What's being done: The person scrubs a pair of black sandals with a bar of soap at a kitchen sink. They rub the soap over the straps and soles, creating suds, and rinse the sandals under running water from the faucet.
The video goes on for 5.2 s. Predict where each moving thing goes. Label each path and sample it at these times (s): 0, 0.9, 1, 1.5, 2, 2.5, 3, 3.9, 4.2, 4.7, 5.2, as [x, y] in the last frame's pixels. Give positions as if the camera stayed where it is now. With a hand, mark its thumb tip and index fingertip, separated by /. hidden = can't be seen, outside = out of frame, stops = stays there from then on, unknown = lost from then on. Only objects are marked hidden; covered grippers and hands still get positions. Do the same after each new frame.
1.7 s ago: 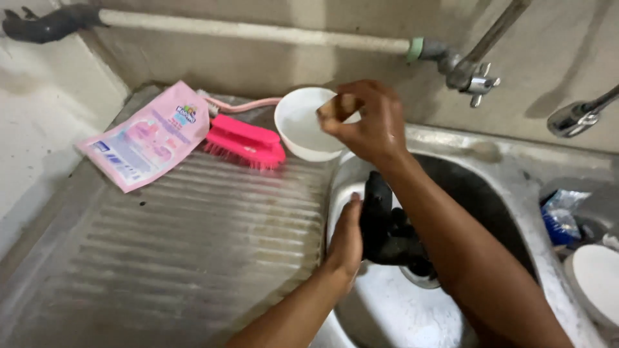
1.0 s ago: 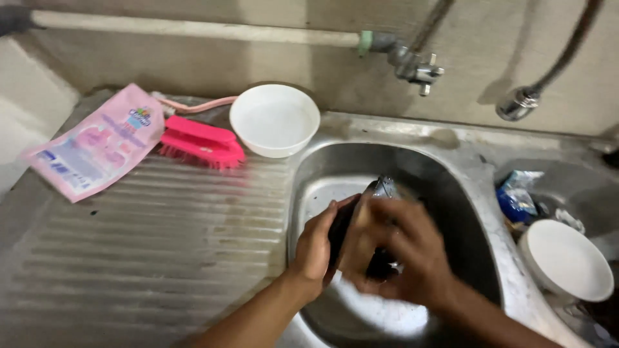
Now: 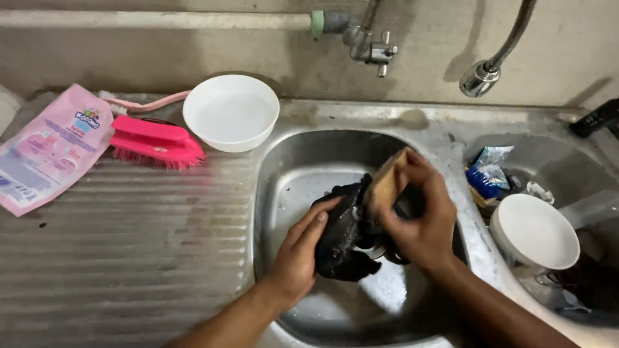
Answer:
wooden scrub brush: [388, 182] [364, 200] [381, 186] [365, 199] [385, 180] [359, 205] [344, 221] [360, 192] [364, 198] [381, 196] [379, 199]
black L-shaped pad: [341, 237] [333, 239] [341, 235] [335, 241] [333, 234] [324, 226] [309, 204] [302, 240] [301, 244] [310, 258] [314, 249]
left hand: [324, 213]/[343, 199] [325, 213]/[339, 192] [331, 217]/[339, 191] [327, 215]/[337, 191] [316, 214]/[332, 196] [301, 203]/[321, 186] [316, 214]/[311, 188] [287, 203]/[293, 226] [289, 206]/[296, 221] [311, 227]/[312, 221] [309, 215]/[309, 222]
right hand: [379, 199]/[401, 168] [353, 234]/[384, 179] [362, 211]/[401, 167] [352, 228]/[393, 171] [372, 203]/[407, 162] [348, 226]/[381, 183] [334, 264]/[367, 202] [344, 223]/[381, 178] [350, 233]/[382, 184] [365, 231]/[400, 172] [363, 228]/[398, 183]

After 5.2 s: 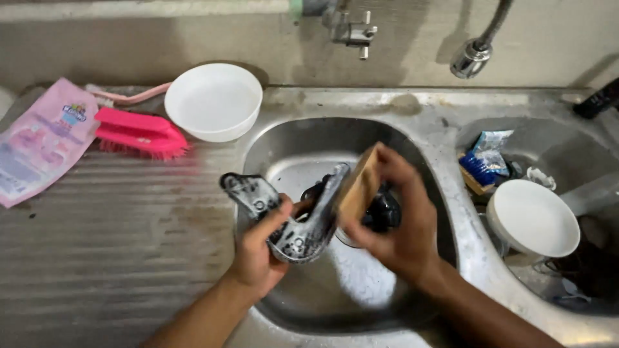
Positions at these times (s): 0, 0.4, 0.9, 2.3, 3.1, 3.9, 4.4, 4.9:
wooden scrub brush: [359, 188] [319, 255] [342, 217] [324, 240] [310, 267] [310, 279] [320, 267] [329, 252]
black L-shaped pad: [295, 239] [288, 233] [294, 240] [293, 230] [310, 206] [302, 243] [296, 267] [303, 262]
left hand: [290, 204]/[290, 212] [288, 199]/[284, 193] [298, 212]/[306, 195] [278, 193]/[287, 190] [296, 211]/[322, 217] [308, 218]/[307, 234] [309, 218]/[304, 233] [309, 213]/[301, 232]
right hand: [343, 217]/[377, 171] [320, 305]/[324, 230] [339, 256]/[353, 193] [327, 291]/[358, 218] [318, 316]/[322, 233] [315, 338]/[308, 268] [318, 318]/[322, 246] [330, 308]/[339, 229]

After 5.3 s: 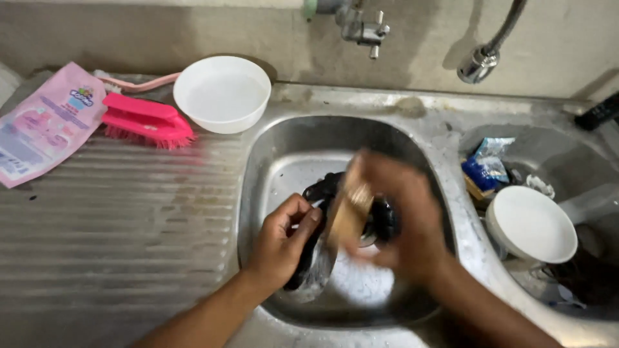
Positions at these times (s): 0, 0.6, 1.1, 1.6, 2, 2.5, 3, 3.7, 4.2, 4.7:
wooden scrub brush: [349, 205] [338, 211] [335, 206] [327, 210] [333, 211] [314, 232] [338, 214] [320, 215] [339, 190] [338, 204]
black L-shaped pad: [312, 259] [308, 236] [278, 215] [270, 194] [275, 195] [290, 198] [294, 206] [301, 209] [308, 235] [298, 228]
left hand: [317, 212]/[309, 227] [300, 196]/[299, 211] [246, 178]/[258, 183] [235, 170]/[244, 154] [230, 164]/[254, 155] [275, 178]/[289, 170] [283, 191]/[282, 175] [283, 190]/[294, 177] [294, 199]/[301, 211] [286, 187]/[295, 200]
right hand: [341, 241]/[369, 176] [323, 257]/[351, 193] [321, 240]/[350, 186] [309, 239]/[349, 188] [325, 237]/[348, 187] [300, 282]/[337, 215] [325, 264]/[370, 196] [307, 259]/[348, 195] [324, 222]/[366, 168] [324, 238]/[369, 179]

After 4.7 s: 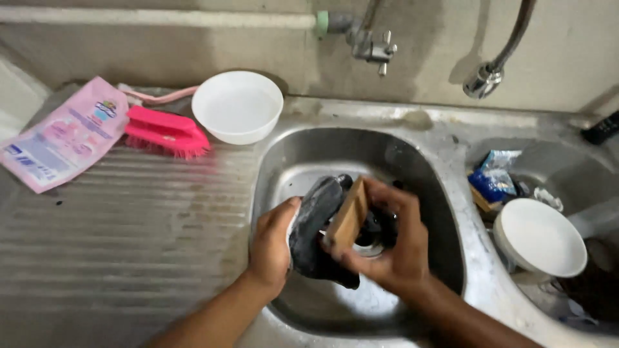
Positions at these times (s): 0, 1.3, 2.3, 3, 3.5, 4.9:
wooden scrub brush: [347, 217] [370, 196] [425, 167] [435, 162] [431, 161] [234, 115]
black L-shaped pad: [309, 240] [294, 216] [324, 272] stops
long black curved strap with end holes: [381, 200] [381, 200] [381, 200] [383, 197] [308, 203] [245, 249]
left hand: [297, 200]/[305, 212] [271, 195]/[271, 180] [320, 236]/[314, 205] [360, 191]/[364, 180] [297, 217]/[291, 194] [245, 267]/[242, 214]
right hand: [334, 250]/[378, 193] [356, 215]/[395, 170] [409, 179]/[460, 143] [417, 177]/[463, 138] [412, 177]/[459, 138] [218, 112]/[234, 107]

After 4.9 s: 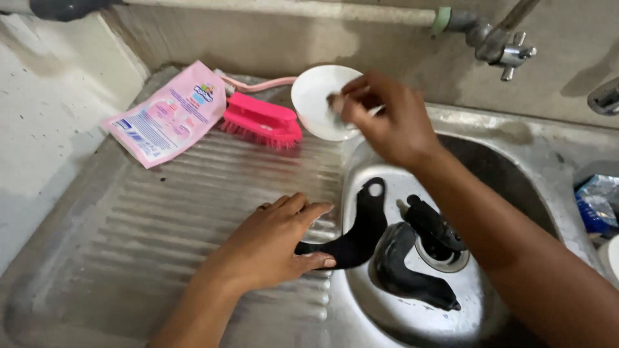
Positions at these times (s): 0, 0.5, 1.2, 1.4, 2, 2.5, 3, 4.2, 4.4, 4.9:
wooden scrub brush: [344, 106] [316, 239] [316, 244] [319, 196] [318, 230] [324, 215] [315, 199] [304, 239] [324, 201] [349, 177]
long black curved strap with end holes: [348, 246] [288, 253] [278, 262] [287, 262] [282, 261] [286, 262] [291, 264] [283, 263] [293, 265] [291, 260]
left hand: [331, 262]/[328, 208] [280, 267]/[264, 231] [326, 337]/[296, 275] [305, 318]/[298, 278] [272, 291]/[284, 284] [270, 286]/[283, 286] [262, 299]/[290, 287] [266, 300]/[288, 292] [267, 305]/[293, 286] [272, 296]/[294, 280]
right hand: [335, 102]/[340, 98] [311, 278]/[306, 219] [317, 285]/[301, 237] [314, 230]/[312, 185] [317, 268]/[307, 218] [322, 248]/[314, 203] [310, 215]/[310, 180] [302, 271]/[295, 223] [318, 209]/[331, 193] [342, 199]/[351, 162]

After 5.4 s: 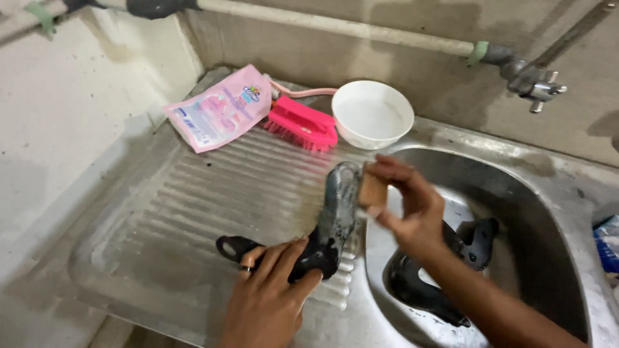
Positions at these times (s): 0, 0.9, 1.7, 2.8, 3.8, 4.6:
wooden scrub brush: [372, 188] [314, 255] [346, 259] [328, 283] [354, 200] [428, 226]
long black curved strap with end holes: [317, 251] [327, 231] [319, 246] [314, 238] [318, 243] [325, 216]
left hand: [290, 291]/[312, 280] [305, 312]/[307, 293] [308, 320]/[312, 291] [312, 329]/[300, 333] [305, 346]/[306, 313] [311, 269]/[299, 235]
right hand: [368, 209]/[374, 172] [308, 291]/[306, 239] [336, 296]/[339, 243] [315, 329]/[316, 267] [343, 217]/[370, 177] [422, 233]/[450, 210]

